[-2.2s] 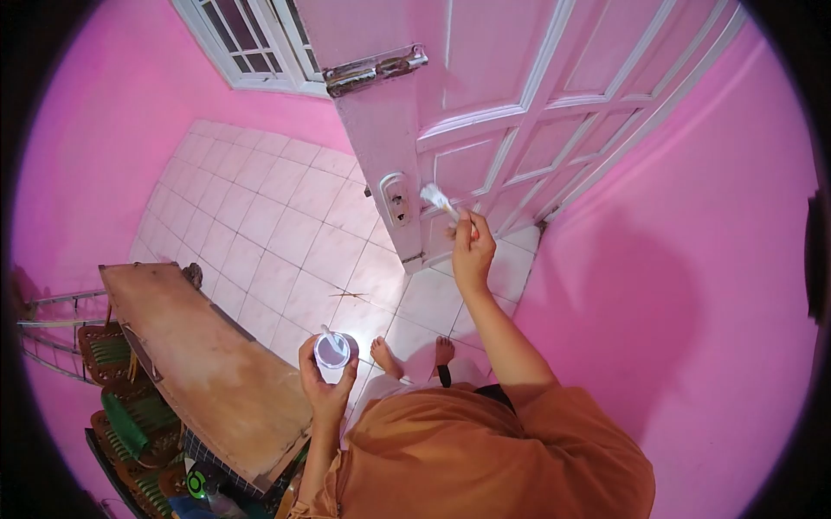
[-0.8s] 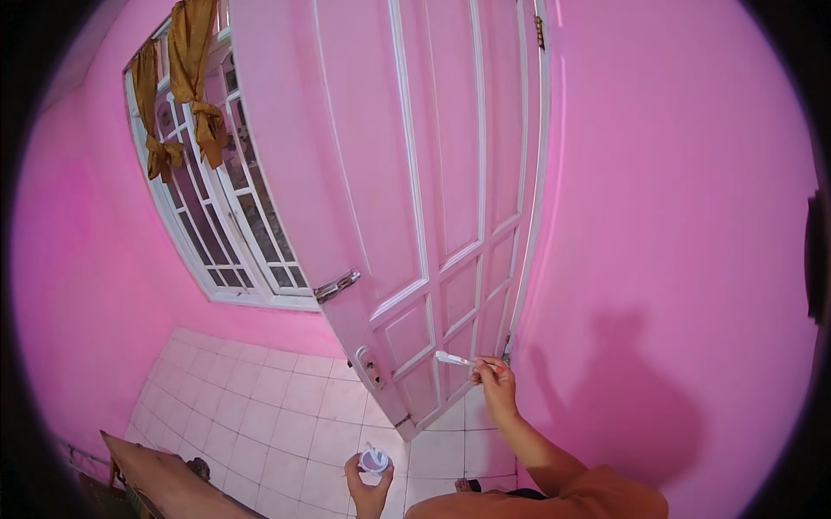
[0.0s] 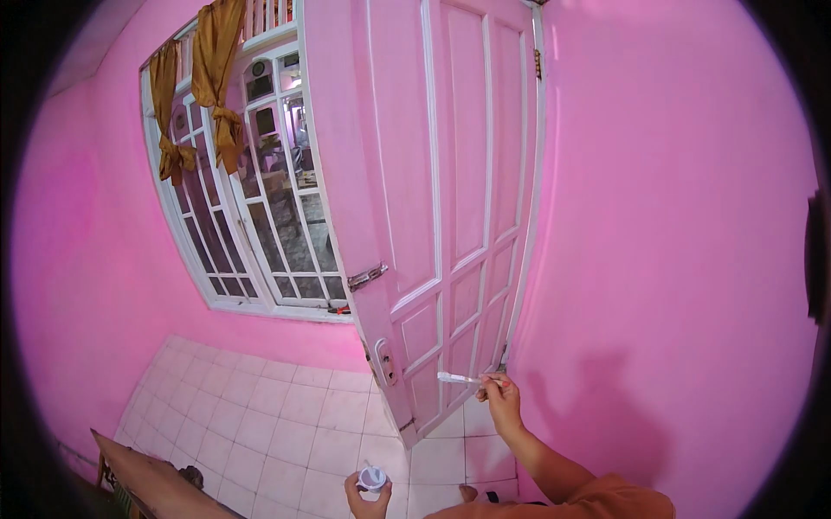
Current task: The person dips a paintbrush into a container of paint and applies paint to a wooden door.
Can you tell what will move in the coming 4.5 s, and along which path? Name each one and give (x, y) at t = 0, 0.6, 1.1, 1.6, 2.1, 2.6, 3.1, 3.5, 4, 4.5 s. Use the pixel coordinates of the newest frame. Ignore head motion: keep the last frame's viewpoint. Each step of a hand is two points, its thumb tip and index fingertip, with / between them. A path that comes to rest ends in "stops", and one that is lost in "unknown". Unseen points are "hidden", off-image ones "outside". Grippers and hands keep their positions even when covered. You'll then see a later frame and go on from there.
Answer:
paintbrush with red-tipped handle: (467, 380) (459, 355) (471, 327) (488, 324) (483, 335) (468, 358) (461, 382) (465, 380) (476, 350) (477, 360)
small paint can with stirrer: (371, 483) (369, 469) (376, 443) (389, 429) (385, 438) (374, 458) (371, 471) (376, 468) (395, 445) (415, 427)
left hand: (388, 484)/(361, 472) (386, 470)/(360, 460) (392, 443)/(367, 433) (407, 432)/(380, 421) (403, 441)/(376, 429) (392, 460)/(364, 450) (387, 475)/(361, 463) (392, 472)/(366, 460) (411, 449)/(385, 437) (428, 433)/(407, 419)
right hand: (485, 378)/(483, 379) (479, 355)/(475, 354) (491, 326)/(486, 327) (509, 319)/(503, 323) (509, 326)/(500, 332) (492, 345)/(484, 351) (485, 370)/(475, 375) (488, 369)/(480, 373) (497, 341)/(488, 346) (494, 354)/(489, 357)

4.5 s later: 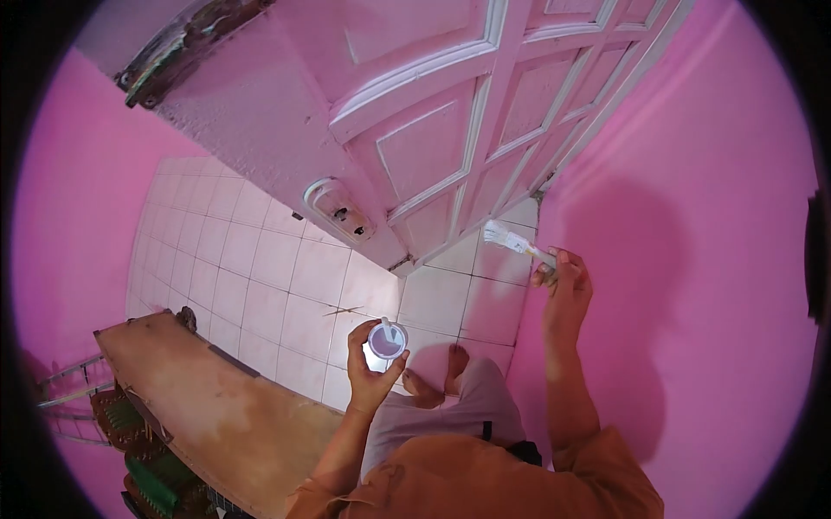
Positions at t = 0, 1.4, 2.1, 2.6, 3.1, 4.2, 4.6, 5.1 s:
paintbrush with red-tipped handle: (528, 249) (471, 258) (471, 295) (442, 306) (426, 303) (446, 281) (444, 278) (437, 278)
small paint can with stirrer: (386, 343) (412, 298) (424, 301) (426, 300) (422, 300) (421, 289) (418, 287) (412, 287)
left hand: (406, 354)/(375, 326) (421, 306)/(407, 290) (431, 311)/(418, 293) (433, 309)/(422, 290) (429, 309)/(417, 291) (428, 298)/(414, 279) (427, 297)/(411, 279) (421, 295)/(405, 279)
right hand: (565, 253)/(550, 250) (494, 263)/(487, 261) (489, 299)/(488, 295) (446, 303)/(448, 301) (423, 303)/(428, 301) (464, 270)/(461, 275) (463, 270)/(460, 275) (457, 272)/(451, 275)

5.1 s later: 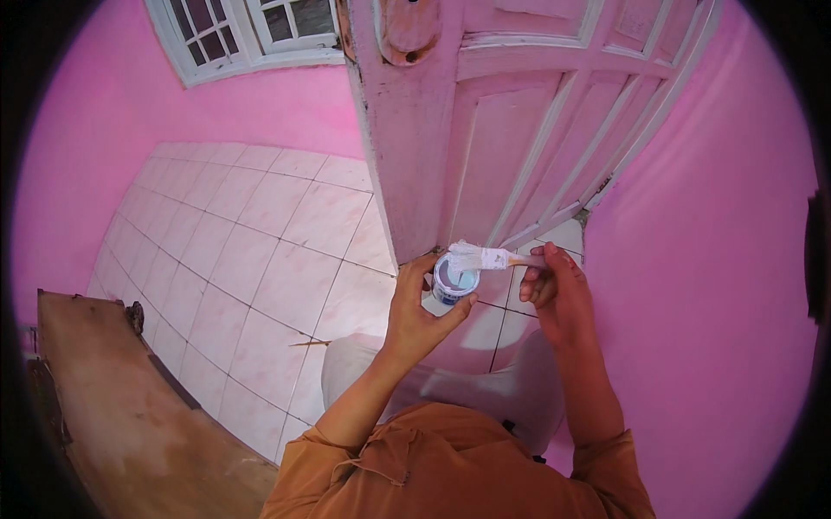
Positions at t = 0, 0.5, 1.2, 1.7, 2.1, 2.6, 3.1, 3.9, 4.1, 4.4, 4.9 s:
paintbrush with red-tipped handle: (508, 259) (498, 192) (471, 179) (475, 188) (535, 70) (479, 208) (483, 104) (451, 218) (436, 153) (421, 112) (429, 234)
small paint can with stirrer: (454, 278) (434, 288) (396, 315) (400, 320) (405, 325) (399, 326) (395, 329) (386, 332) stops
left hand: (470, 296)/(441, 259) (450, 307)/(421, 271) (413, 332)/(385, 300) (418, 339)/(389, 306) (421, 342)/(394, 311) (415, 342)/(387, 311) (411, 346)/(383, 315) unknown
right hand: (550, 244)/(536, 252) (535, 191)/(524, 190) (487, 201)/(489, 181) (491, 207)/(491, 191) (547, 114)/(562, 90) (486, 236)/(490, 218) (497, 161)/(505, 135) (461, 249)/(465, 230) (450, 191)/(454, 165) (455, 177)/(460, 148) (439, 258)/(439, 237)

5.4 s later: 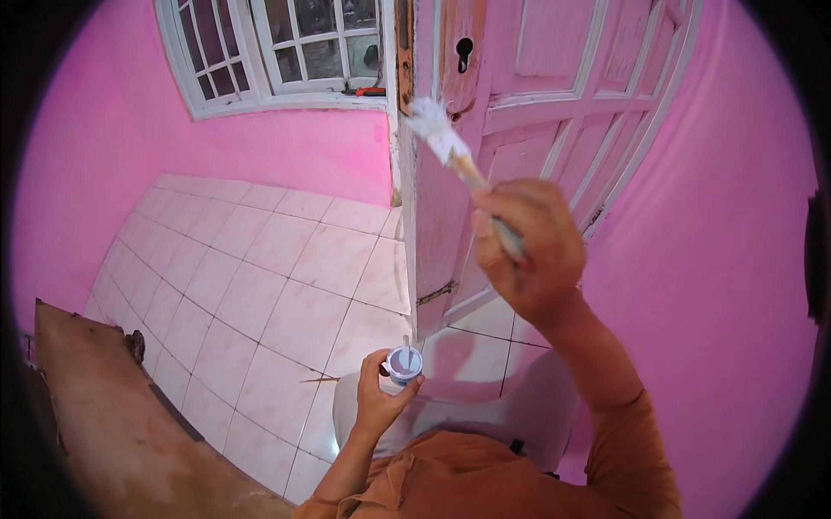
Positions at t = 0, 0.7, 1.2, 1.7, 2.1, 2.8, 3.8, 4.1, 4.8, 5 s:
paintbrush with red-tipped handle: (465, 167) (514, 112) (481, 187) (489, 284) (472, 275) (466, 303) (466, 260) (449, 310) (460, 306) (453, 359)
small paint can with stirrer: (404, 366) (398, 365) (399, 365) (403, 376) (404, 390) (399, 386) (396, 383) (392, 384) (398, 371) (400, 371)
left hand: (421, 380)/(395, 354) (418, 380)/(391, 354) (416, 381)/(390, 355) (420, 391)/(394, 367) (422, 402)/(394, 379) (418, 398)/(391, 376) (411, 393)/(386, 375) (408, 393)/(382, 376) (415, 382)/(387, 362) (417, 381)/(390, 358)
right hand: (477, 222)/(487, 199) (525, 159)/(542, 139) (485, 231)/(492, 211) (497, 303)/(501, 289) (472, 283)/(473, 270) (470, 317)/(472, 304) (472, 294)/(480, 278) (457, 327)/(457, 311) (471, 326)/(474, 312) (471, 358)/(472, 350)

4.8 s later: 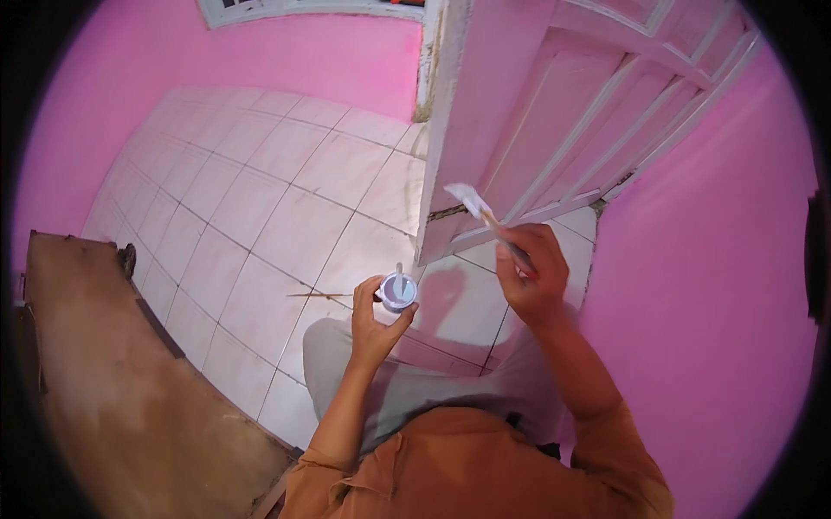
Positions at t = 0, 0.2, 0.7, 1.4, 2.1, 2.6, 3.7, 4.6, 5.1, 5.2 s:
paintbrush with red-tipped handle: (490, 221) (472, 284) (440, 293) (465, 274) (478, 269) (498, 227) (533, 93) (492, 199) (518, 173) (508, 174)
small paint can with stirrer: (397, 292) (400, 292) (419, 295) (423, 286) (431, 270) hidden (387, 309) stops
left hand: (414, 308)/(386, 280) (417, 307)/(391, 275) (429, 311)/(410, 278) (437, 301)/(414, 268) (446, 287)/(420, 253) unknown
right hand: (498, 248)/(507, 230) (495, 287)/(497, 276) (444, 296)/(451, 290) (481, 267)/(480, 266) (516, 254)/(501, 260) (540, 221)/(522, 228) (548, 138)/(549, 113) (504, 208)/(502, 194) (536, 186)/(535, 167) (519, 188)/(516, 172)

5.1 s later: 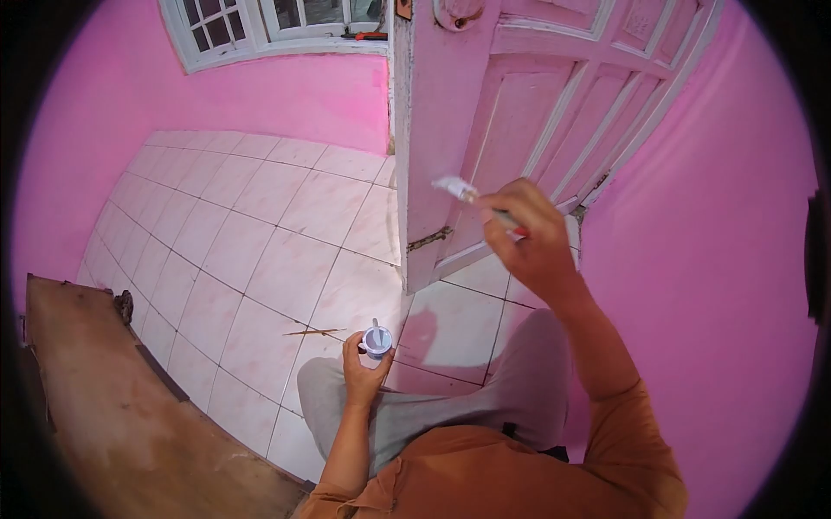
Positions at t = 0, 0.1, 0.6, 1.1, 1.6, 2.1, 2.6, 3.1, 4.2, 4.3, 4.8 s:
paintbrush with red-tipped handle: (475, 200) (469, 201) (482, 196) (491, 183) (437, 252) (433, 245) (449, 245) (463, 227) (497, 215) (495, 212) (541, 94)
right hand: (494, 209)/(490, 191) (481, 212)/(476, 198) (491, 207)/(488, 194) (506, 196)/(501, 182) (442, 268)/(440, 252) (436, 265)/(434, 246) (456, 258)/(453, 246) (465, 242)/(465, 230) (505, 211)/(505, 210) (498, 205)/(500, 209) (541, 91)/(549, 102)

